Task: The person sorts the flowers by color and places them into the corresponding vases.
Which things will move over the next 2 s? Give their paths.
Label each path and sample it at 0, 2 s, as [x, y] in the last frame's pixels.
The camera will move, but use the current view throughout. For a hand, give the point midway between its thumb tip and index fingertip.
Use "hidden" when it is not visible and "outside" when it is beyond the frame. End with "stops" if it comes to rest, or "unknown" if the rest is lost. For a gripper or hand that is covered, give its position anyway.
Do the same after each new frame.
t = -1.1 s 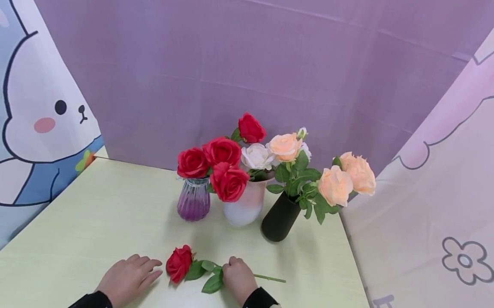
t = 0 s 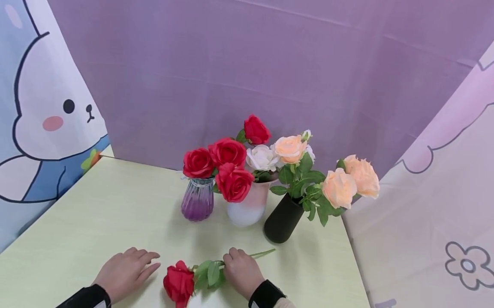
red rose with leafy stem: [198, 278] [302, 206]
left hand: [164, 257] [167, 221]
right hand: [227, 257] [256, 184]

